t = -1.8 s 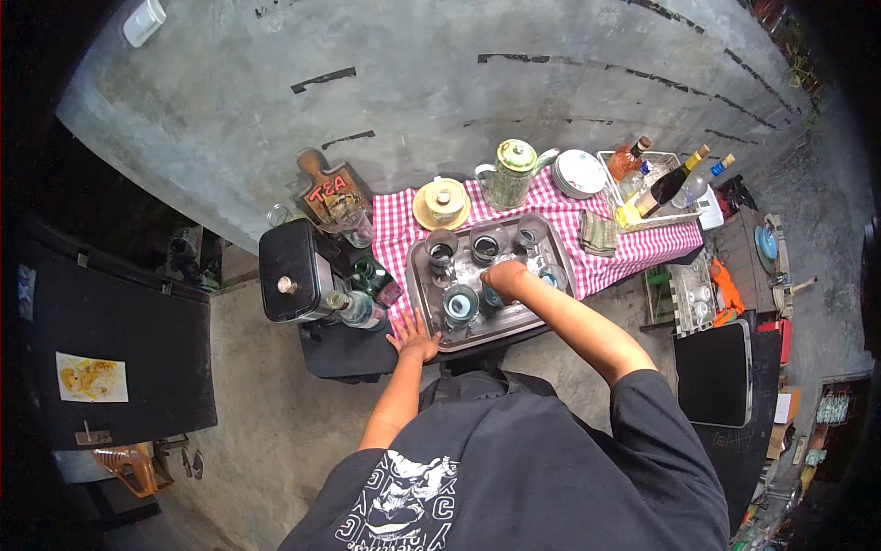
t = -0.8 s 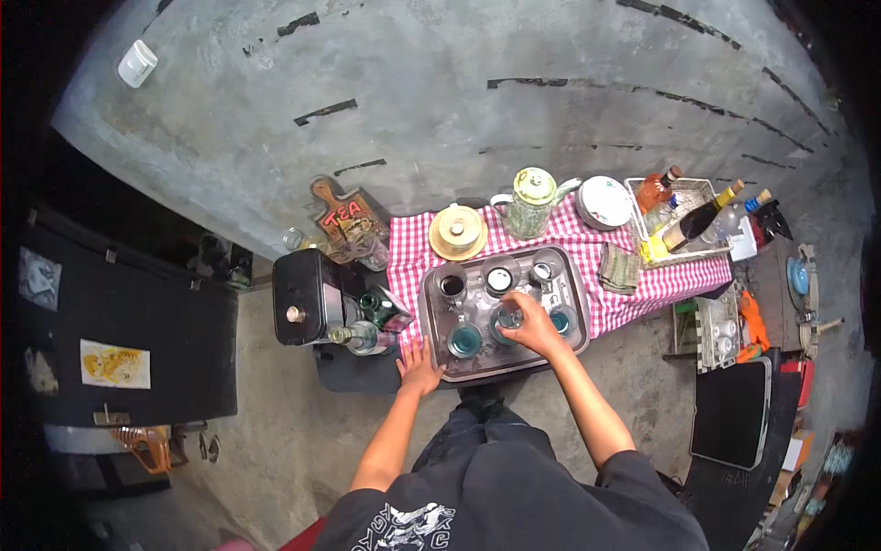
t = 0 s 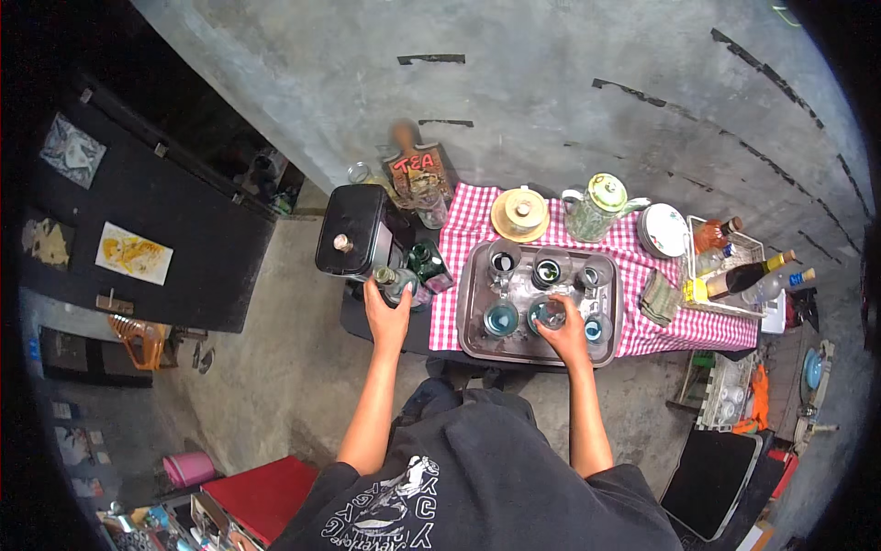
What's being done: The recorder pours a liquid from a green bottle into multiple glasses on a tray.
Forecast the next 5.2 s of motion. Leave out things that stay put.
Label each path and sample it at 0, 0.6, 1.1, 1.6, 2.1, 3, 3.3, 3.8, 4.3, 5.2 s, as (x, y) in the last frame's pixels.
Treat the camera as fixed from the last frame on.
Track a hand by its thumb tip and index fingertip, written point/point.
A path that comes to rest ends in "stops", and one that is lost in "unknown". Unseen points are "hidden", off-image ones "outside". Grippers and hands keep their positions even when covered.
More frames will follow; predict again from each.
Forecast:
clear bottle of blue liquid: (396, 285) (402, 288) (401, 286) (410, 289) (421, 298) (402, 292) (404, 319) (456, 340) (483, 348) (484, 350)
left hand: (405, 287)/(377, 274) (411, 276)/(407, 273) (420, 278)/(415, 279) (430, 288)/(425, 273) (441, 303)/(439, 285) (419, 284)/(421, 277) (426, 295)/(426, 297) (479, 319)/(479, 319) (523, 322)/(514, 321) (529, 344)/(513, 334)
right hand: (536, 323)/(552, 298) (537, 318)/(557, 298) (539, 322)/(561, 304) (534, 326)/(558, 309) (539, 316)/(564, 302) (536, 309)/(558, 288) (537, 309)/(557, 285) (539, 319)/(557, 292) (542, 323)/(557, 294) (546, 343)/(558, 308)

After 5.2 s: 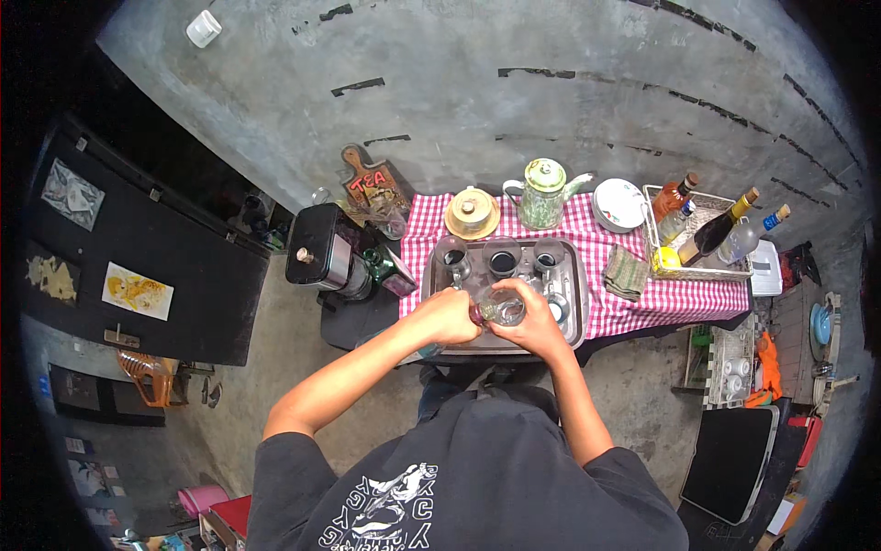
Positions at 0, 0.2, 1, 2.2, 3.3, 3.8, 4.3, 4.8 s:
small clear glass: (504, 306) (507, 306) (508, 290) (500, 293) (507, 297) (509, 293) (504, 288) (502, 285)
clear bottle of blue liquid: (429, 336) (411, 335) (396, 321) (379, 315) (384, 314) (384, 308) (382, 302) (379, 300)
left hand: (476, 328)/(463, 321) (474, 328)/(463, 322) (469, 314)/(459, 307) (457, 313)/(448, 306) (464, 312)/(455, 305) (463, 308)/(455, 302) (464, 305)/(453, 297) (459, 300)/(450, 298)
right hand: (491, 324)/(497, 288) (493, 323)/(499, 287) (493, 311)/(496, 272) (486, 311)/(490, 275) (494, 313)/(497, 278) (494, 308)/(498, 274) (490, 302)/(494, 270) (487, 300)/(493, 268)

